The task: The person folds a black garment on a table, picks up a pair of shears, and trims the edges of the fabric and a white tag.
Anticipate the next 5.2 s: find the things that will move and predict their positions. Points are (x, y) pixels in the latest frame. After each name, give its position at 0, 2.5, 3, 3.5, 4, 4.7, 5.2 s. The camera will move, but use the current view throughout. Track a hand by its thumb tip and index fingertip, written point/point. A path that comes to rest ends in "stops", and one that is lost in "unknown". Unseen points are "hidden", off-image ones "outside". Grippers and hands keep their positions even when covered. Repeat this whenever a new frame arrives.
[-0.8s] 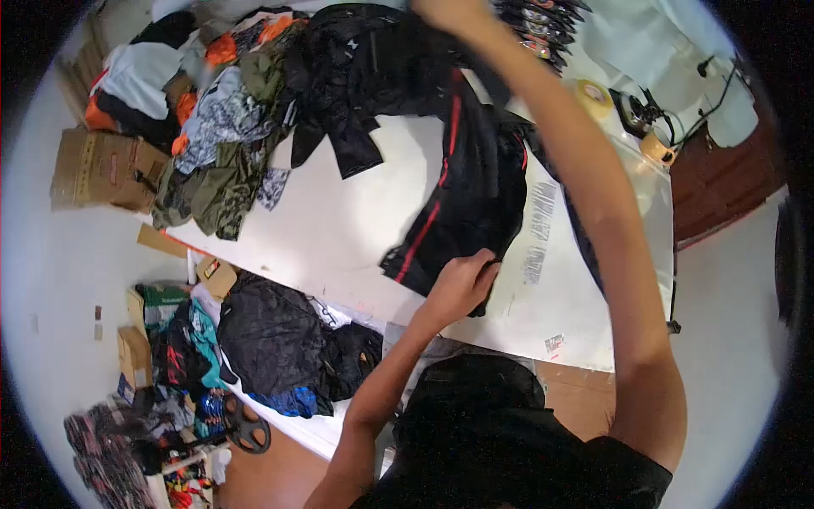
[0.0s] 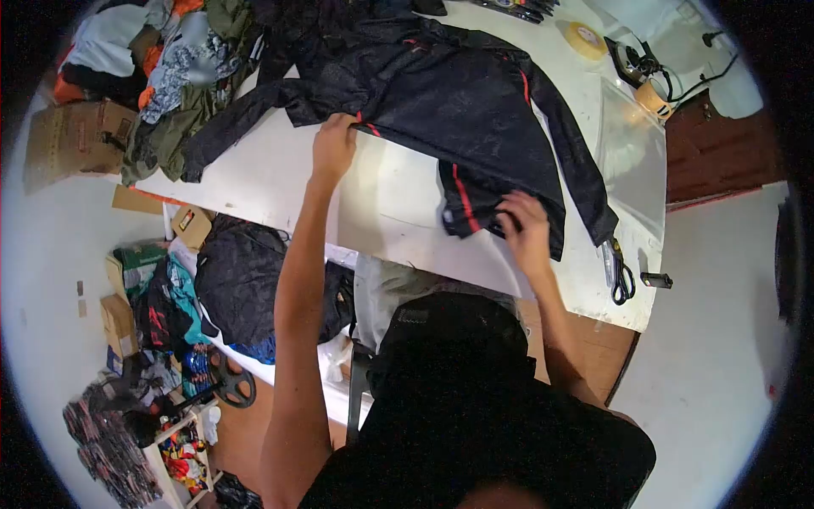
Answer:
black long-sleeved shirt with red stripes: (452, 115) hidden hidden hidden (409, 70) (439, 91) (456, 92)

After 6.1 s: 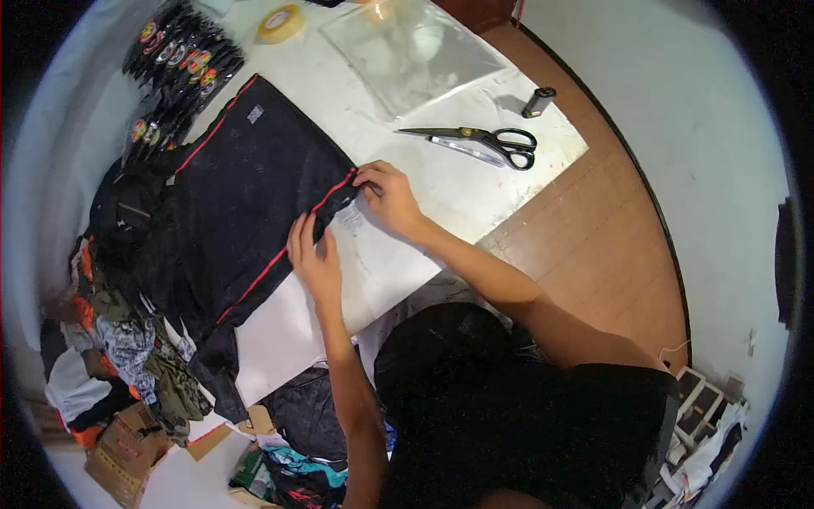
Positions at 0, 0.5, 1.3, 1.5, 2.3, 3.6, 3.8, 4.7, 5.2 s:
clear plastic bag: hidden hidden hidden hidden hidden (544, 84) (544, 84) (488, 114) (523, 91)
left hand: (328, 231)/(313, 217) (350, 209)/(347, 204) (380, 215)/(373, 197) (380, 212)/(372, 192) (380, 214)/(370, 188) (631, 119)/(627, 96) (604, 104)/(596, 103) (532, 114)/(533, 119) (552, 116)/(531, 109)
right hand: (370, 189)/(361, 184) (372, 185)/(363, 179) (370, 196)/(365, 183) (373, 192)/(367, 180) (366, 191)/(363, 183) (636, 129)/(635, 126) (623, 121)/(620, 120) (503, 132)/(509, 134) (538, 105)/(536, 104)

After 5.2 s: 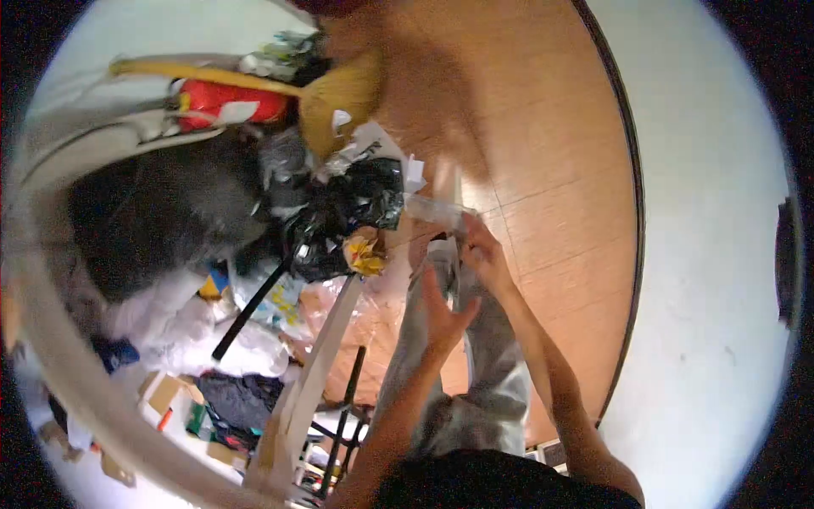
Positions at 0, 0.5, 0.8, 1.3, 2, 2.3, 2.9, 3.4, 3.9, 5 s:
clear plastic bag: (439, 207) outside hidden (120, 390) hidden hidden hidden hidden hidden hidden
left hand: (474, 292)/(435, 261) outside unknown
right hand: (461, 249)/(461, 237) outside unknown

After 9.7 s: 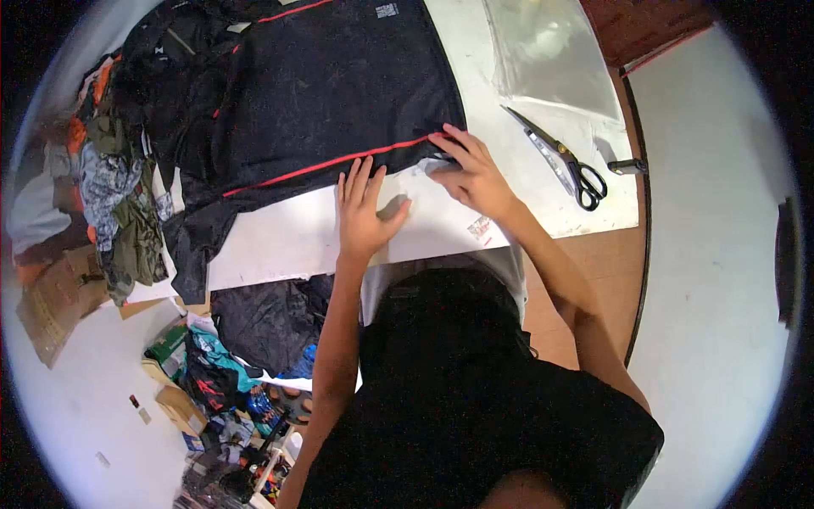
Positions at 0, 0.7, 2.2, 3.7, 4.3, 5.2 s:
black long-sleeved shirt with red stripes: (318, 95) (318, 95) (327, 106) (337, 107) (332, 131) (336, 141)
black-handled shears: (567, 159) (567, 159) (567, 159) (574, 160) (516, 231) (511, 247)
left hand: (407, 201)/(384, 169) (389, 194)/(378, 174) (410, 152)/(420, 155) (450, 191)/(451, 179) (446, 188)/(446, 182) (453, 193)/(450, 190)
right hand: (447, 179)/(440, 170) (478, 212)/(475, 197) (432, 174)/(438, 156) (594, 205)/(595, 185) (527, 267)/(533, 273) (533, 278)/(532, 284)

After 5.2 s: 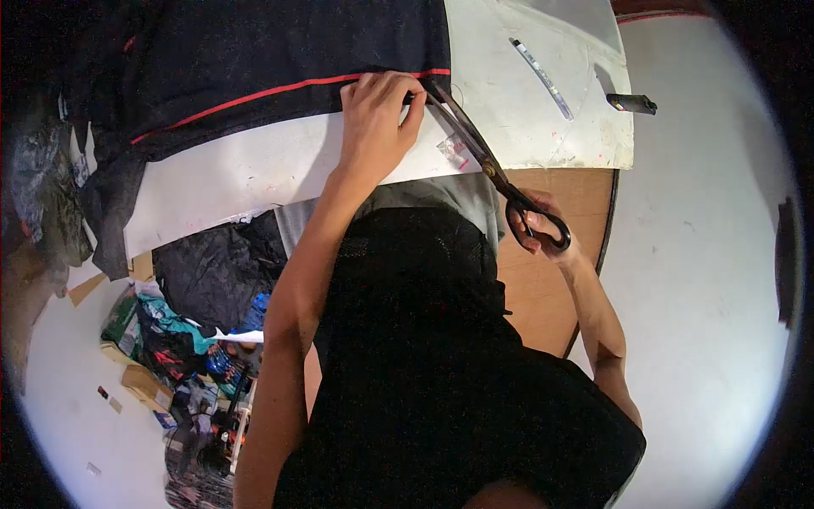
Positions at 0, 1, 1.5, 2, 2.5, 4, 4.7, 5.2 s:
black long-sleeved shirt with red stripes: (267, 51) (281, 51) (284, 47) (280, 52) (277, 65) (227, 77) (217, 69) (213, 72)
black-handled shears: (496, 173) (499, 172) (513, 168) (519, 176) (503, 183) (502, 154) (451, 156) (416, 150)
left hand: (420, 98)/(417, 94) (418, 99)/(418, 91) (414, 97)/(415, 90) (424, 107)/(424, 102) (422, 93)/(418, 81) (363, 66)/(352, 58) (345, 64)/(342, 46) (315, 58)/(323, 65)
right hand: (530, 217)/(522, 222) (534, 206)/(525, 222) (537, 208)/(536, 226) (549, 219)/(542, 237) (540, 223)/(534, 239) (545, 199)/(535, 214) (508, 205)/(504, 213) (480, 196)/(479, 205)

